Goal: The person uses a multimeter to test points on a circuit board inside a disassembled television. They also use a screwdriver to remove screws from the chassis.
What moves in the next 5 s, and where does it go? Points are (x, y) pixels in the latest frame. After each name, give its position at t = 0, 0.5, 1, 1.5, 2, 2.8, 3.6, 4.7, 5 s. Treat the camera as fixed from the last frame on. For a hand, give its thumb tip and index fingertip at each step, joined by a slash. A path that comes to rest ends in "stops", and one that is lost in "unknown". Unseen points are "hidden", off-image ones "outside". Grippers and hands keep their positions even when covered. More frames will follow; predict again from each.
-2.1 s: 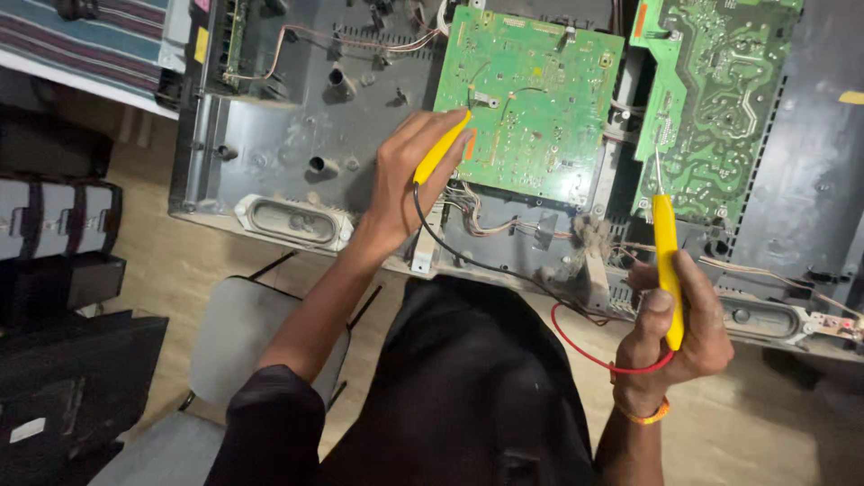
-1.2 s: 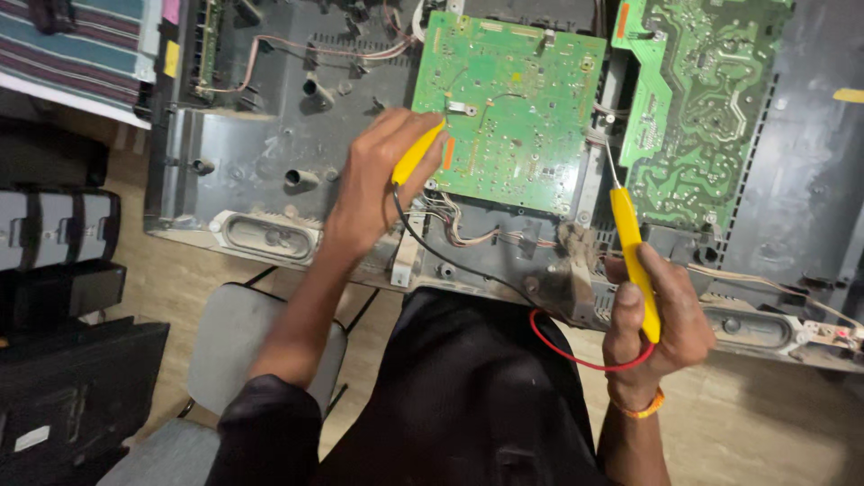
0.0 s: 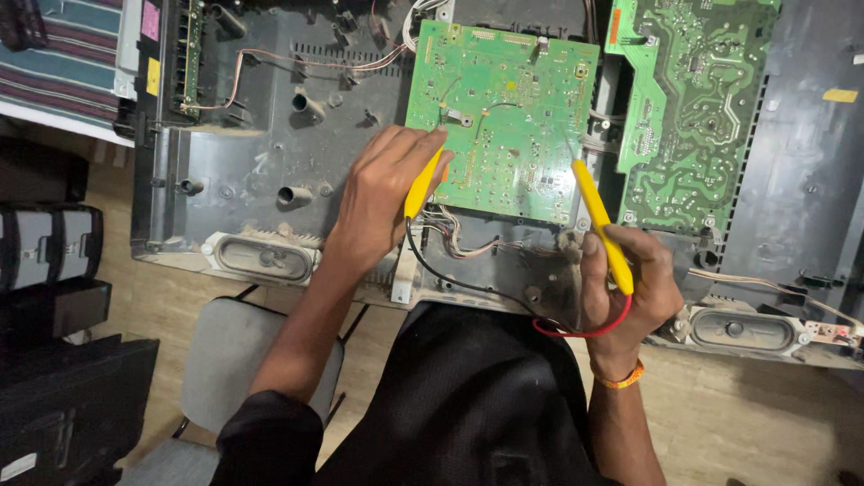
yellow multimeter probe with black lead: (424, 181) (417, 179) (388, 218) (328, 229) (343, 228) (355, 248) (510, 279) (509, 266) (506, 266)
yellow multimeter probe with red lead: (602, 223) (597, 221) (605, 258) (590, 273) (584, 273) (633, 292) (625, 312) (621, 304) (621, 303)
left hand: (447, 162)/(443, 131) (442, 158)/(435, 136) (427, 189)/(417, 187) (358, 199)/(356, 194) (374, 200)/(369, 194) (390, 214)/(387, 201) (534, 279)/(541, 246) (535, 268)/(543, 238) (534, 267)/(540, 238)
right hand: (597, 234)/(615, 231) (596, 230)/(608, 228) (609, 267)/(614, 263) (598, 283)/(605, 279) (589, 286)/(598, 278) (635, 303)/(651, 309) (622, 319)/(648, 335) (619, 308)/(635, 319) (617, 306)/(633, 319)

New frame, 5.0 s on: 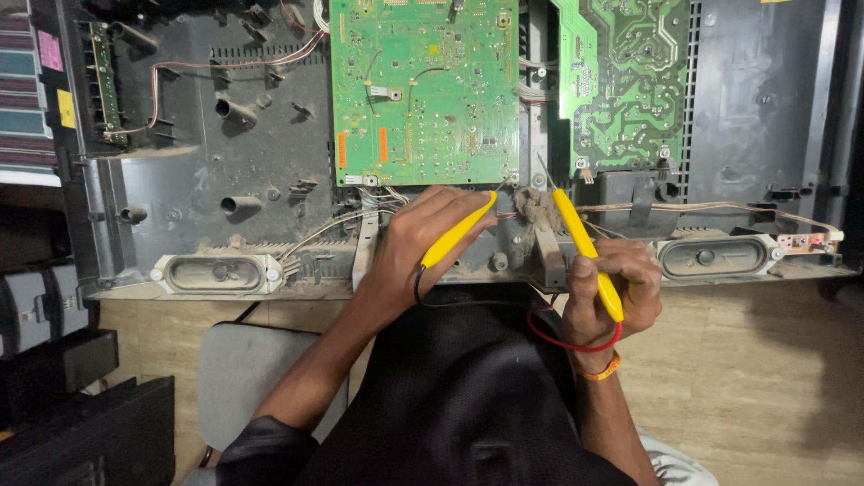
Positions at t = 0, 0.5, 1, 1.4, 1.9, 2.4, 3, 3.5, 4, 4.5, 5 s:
yellow multimeter probe with red lead: (586, 250) (586, 201) (558, 154) (549, 152) (551, 154) (547, 156) (559, 127) (556, 128) (554, 132) stops
right hand: (582, 254)/(601, 264) (586, 212)/(598, 204) (560, 159)/(573, 144) (546, 160)/(558, 147) (548, 171)/(561, 152) (545, 172)/(558, 153) (555, 137)/(568, 122) (555, 138)/(567, 121) (552, 145)/(563, 129) stops

